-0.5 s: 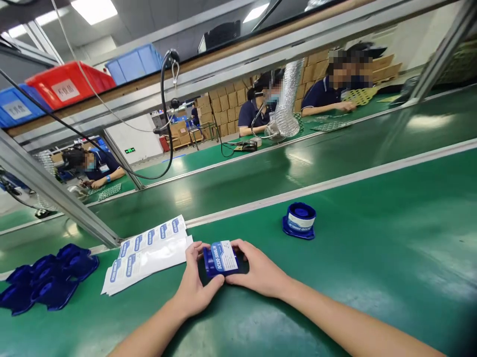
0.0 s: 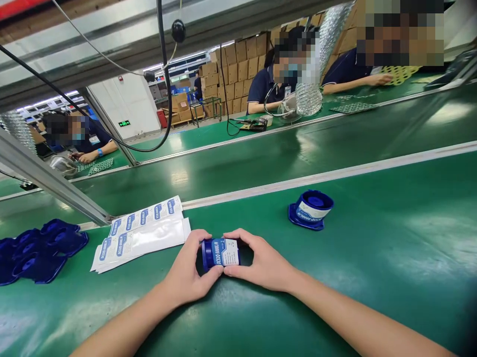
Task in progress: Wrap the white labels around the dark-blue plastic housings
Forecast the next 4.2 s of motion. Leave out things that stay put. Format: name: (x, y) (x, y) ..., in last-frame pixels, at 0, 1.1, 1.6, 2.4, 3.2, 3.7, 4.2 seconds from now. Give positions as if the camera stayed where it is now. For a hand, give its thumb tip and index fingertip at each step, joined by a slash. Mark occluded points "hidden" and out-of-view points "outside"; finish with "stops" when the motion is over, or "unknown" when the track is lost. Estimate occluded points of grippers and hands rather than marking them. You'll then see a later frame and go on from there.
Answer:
dark-blue plastic housing with white label: (220, 254) (220, 263) (220, 263) (220, 264) (222, 267) (222, 270) (224, 271)
left hand: (218, 267)/(213, 239) (222, 272)/(216, 257) (223, 270)/(214, 261) (224, 271)/(214, 255) (224, 270)/(216, 262) (226, 267)/(216, 258) (226, 255)/(220, 244)
right hand: (225, 269)/(222, 240) (225, 278)/(223, 253) (226, 280)/(226, 255) (229, 283)/(227, 258) (231, 283)/(229, 265) (232, 269)/(231, 267) (224, 248)/(227, 252)

